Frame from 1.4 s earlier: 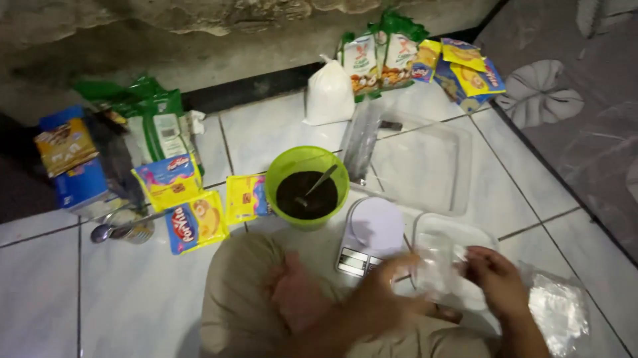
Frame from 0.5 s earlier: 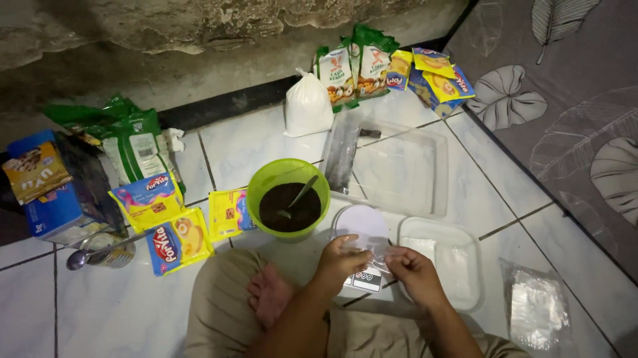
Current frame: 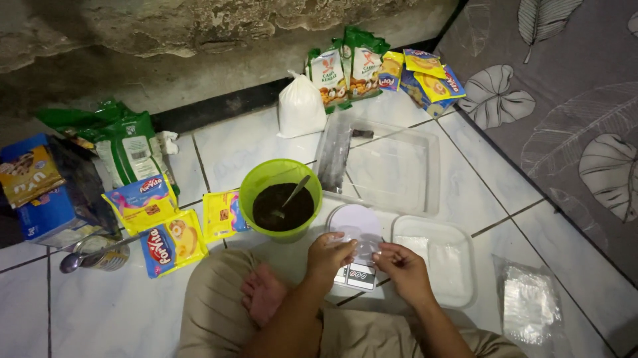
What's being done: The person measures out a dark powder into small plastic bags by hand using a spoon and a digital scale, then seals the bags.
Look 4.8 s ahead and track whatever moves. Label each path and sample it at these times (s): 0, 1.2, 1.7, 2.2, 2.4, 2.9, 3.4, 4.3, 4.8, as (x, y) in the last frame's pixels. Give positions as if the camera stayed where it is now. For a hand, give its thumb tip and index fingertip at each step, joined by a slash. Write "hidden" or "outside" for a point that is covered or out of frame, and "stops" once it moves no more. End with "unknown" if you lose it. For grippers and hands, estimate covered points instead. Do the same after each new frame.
small clear plastic bag: (363, 250) (369, 265) (352, 248) (236, 209) (232, 205) (237, 204) (241, 202) (263, 188) (267, 187)
metal spoon: (293, 195) (293, 195) (293, 195) (285, 199) (289, 212) (285, 220) (287, 208) (307, 182) (301, 183)
left hand: (355, 241)/(345, 236) (369, 259)/(371, 256) (342, 248)/(342, 244) (225, 214)/(221, 212) (223, 210)/(219, 207) (227, 209)/(222, 205) (230, 209)/(226, 204) (255, 195)/(251, 190) (258, 193)/(255, 188)
right hand: (375, 258)/(378, 249) (377, 260)/(371, 267) (433, 241)/(417, 233) (289, 198)/(283, 197) (294, 202)/(296, 205) (287, 211)/(295, 208) (289, 204)/(295, 209) (318, 175)/(312, 182) (303, 176)/(306, 184)

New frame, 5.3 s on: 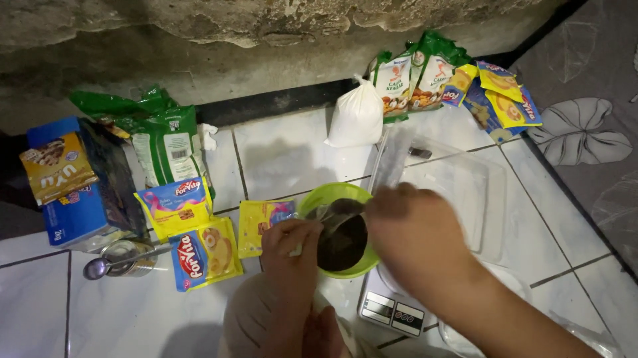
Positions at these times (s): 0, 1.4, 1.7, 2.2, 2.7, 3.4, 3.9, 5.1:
small clear plastic bag: (325, 221) (319, 233) (325, 231) (327, 229) (325, 226) (310, 231) (360, 248) (442, 253)
metal spoon: (351, 215) (343, 230) (367, 224) (372, 224) (339, 222) (336, 222) hidden (353, 223)
left hand: (319, 228)/(319, 221) (303, 238)/(301, 231) (308, 237)/(306, 230) (314, 234)/(311, 227) (320, 234)/(319, 225) (297, 232)/(295, 230) (361, 255)/(354, 233) (238, 225)/(250, 213)
right hand: (395, 225)/(388, 224) (353, 236)/(357, 239) (381, 226)/(376, 231) (391, 226)/(383, 233) (371, 234)/(368, 235) (355, 242)/(350, 238) (380, 235)/(368, 225) (465, 235)/(441, 229)

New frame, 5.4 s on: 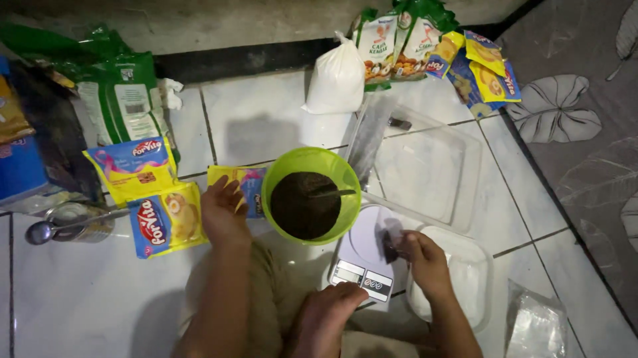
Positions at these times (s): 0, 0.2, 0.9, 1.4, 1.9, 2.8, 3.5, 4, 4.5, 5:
small clear plastic bag: (392, 244) (381, 236) (380, 235) (383, 233) (382, 234) (370, 274) (347, 233) stops
left hand: (210, 188)/(225, 178) (209, 188)/(225, 178) (214, 186)/(228, 178) (214, 184)/(229, 177) (216, 183)/(230, 176) (386, 290)/(386, 263) (361, 249)/(364, 251) (350, 245)/(372, 254) (352, 246)/(369, 256) (353, 246)/(371, 251)
right hand: (411, 234)/(403, 231) (404, 230)/(394, 224) (412, 235)/(418, 222) (414, 230)/(423, 222) (407, 231)/(412, 226) (400, 274)/(393, 269) (348, 206)/(333, 208) (352, 205)/(337, 204) stops

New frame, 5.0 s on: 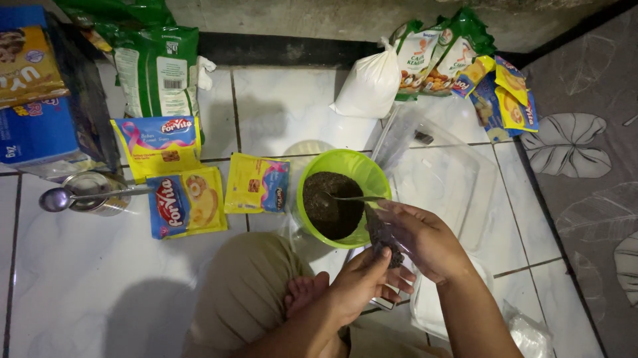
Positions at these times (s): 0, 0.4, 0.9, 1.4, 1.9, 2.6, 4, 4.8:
small clear plastic bag: (385, 239) (388, 238) (403, 263) (408, 247) (396, 243) (396, 240) (445, 161) (428, 136)
left hand: (387, 250)/(401, 256) (386, 252)/(392, 244) (401, 269)/(403, 238) (273, 187)/(277, 186) (273, 183)/(279, 182) (273, 181)/(280, 180) (283, 169)/(287, 173) (275, 173)/(283, 174)
right hand: (394, 209)/(375, 205) (415, 224)/(398, 212) (437, 266)/(432, 247) (428, 245)/(422, 245) (426, 249)/(424, 249) (426, 248)/(430, 246) (463, 154)/(458, 150) (449, 129)/(449, 123)

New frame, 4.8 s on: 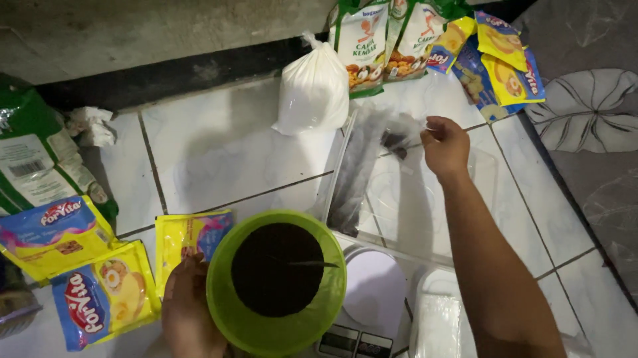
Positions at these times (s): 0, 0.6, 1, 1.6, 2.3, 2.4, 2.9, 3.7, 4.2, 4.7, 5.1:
small clear plastic bag: (403, 145) (408, 150) (402, 148) (396, 148) (387, 138) stops
left hand: (189, 264)/(206, 257) (195, 261)/(204, 256) (197, 262)/(207, 260) (198, 260)/(207, 257) (177, 276)/(187, 263) (175, 279)/(176, 276) outside outside outside outside/(356, 346) outside
right hand: (425, 136)/(423, 128) (413, 158)/(419, 143) (407, 155)/(410, 142) (397, 163)/(393, 142) (498, 314)/(502, 290) (491, 335)/(494, 313) (475, 335)/(485, 317) (503, 346)/(497, 332) outside/(463, 356) outside outside

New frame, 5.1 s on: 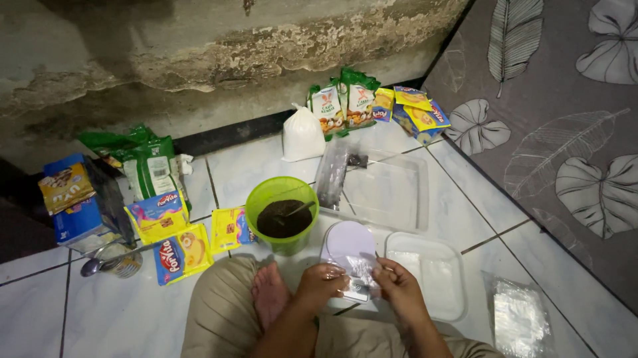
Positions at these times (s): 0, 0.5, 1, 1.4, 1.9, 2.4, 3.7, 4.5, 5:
small clear plastic bag: (360, 275) (352, 279) (353, 276) (352, 278) (354, 281) (355, 276) (359, 290) (357, 281) (355, 276)
left hand: (350, 280)/(347, 276) (350, 275)/(341, 263) (346, 272)/(338, 263) (346, 273)/(338, 264) (346, 270)/(339, 267) (349, 273)/(341, 267) (354, 284)/(362, 281) (351, 275)/(355, 275) (347, 271)/(349, 268)
right hand: (375, 273)/(375, 262) (366, 286)/(367, 273) (368, 280)/(371, 272) (367, 280)/(369, 269) (369, 279)/(374, 270) (366, 283)/(363, 277) (362, 292)/(353, 288) (360, 297)/(353, 286) (380, 281)/(369, 266)

